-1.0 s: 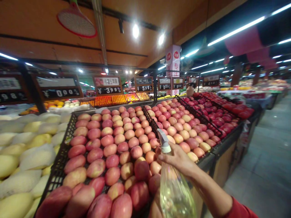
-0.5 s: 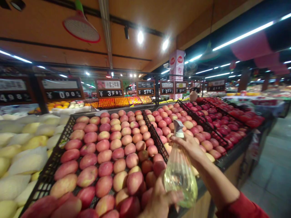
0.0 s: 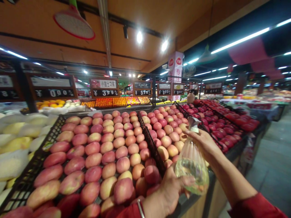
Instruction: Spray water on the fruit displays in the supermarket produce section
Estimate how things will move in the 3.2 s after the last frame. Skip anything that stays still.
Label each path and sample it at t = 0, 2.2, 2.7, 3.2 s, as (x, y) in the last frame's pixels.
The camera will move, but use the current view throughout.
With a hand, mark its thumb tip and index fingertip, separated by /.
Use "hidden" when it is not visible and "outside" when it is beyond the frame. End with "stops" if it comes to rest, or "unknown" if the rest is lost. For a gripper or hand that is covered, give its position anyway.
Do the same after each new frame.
clear yellow-green spray bottle: (192, 162) (160, 152) (142, 159) (127, 169)
right hand: (183, 130)/(184, 132) (150, 126)/(154, 127) (130, 133)/(135, 133) (112, 142)/(117, 138)

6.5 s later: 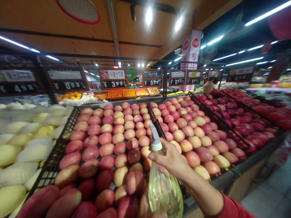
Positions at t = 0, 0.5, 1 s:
clear yellow-green spray bottle: (163, 180) (159, 176) (154, 179)
right hand: (148, 155)/(152, 149) (150, 143)/(152, 140) (144, 143)/(147, 143)

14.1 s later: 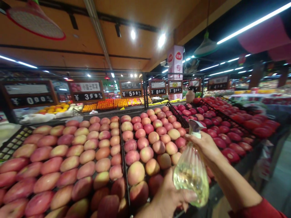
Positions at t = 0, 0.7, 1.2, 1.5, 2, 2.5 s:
clear yellow-green spray bottle: (191, 170) (179, 171) (156, 180) (138, 189) (123, 202) (128, 202)
right hand: (183, 134)/(189, 137) (169, 137)/(172, 137) (145, 143)/(149, 143) (127, 153)/(135, 152) (106, 166)/(115, 160) (119, 161)/(127, 159)

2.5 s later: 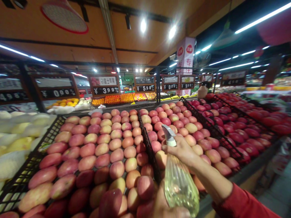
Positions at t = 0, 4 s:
clear yellow-green spray bottle: (179, 177) (98, 206)
left hand: outside/(186, 177) outside/(108, 206)
right hand: (162, 145)/(168, 145) (70, 176)/(81, 167)

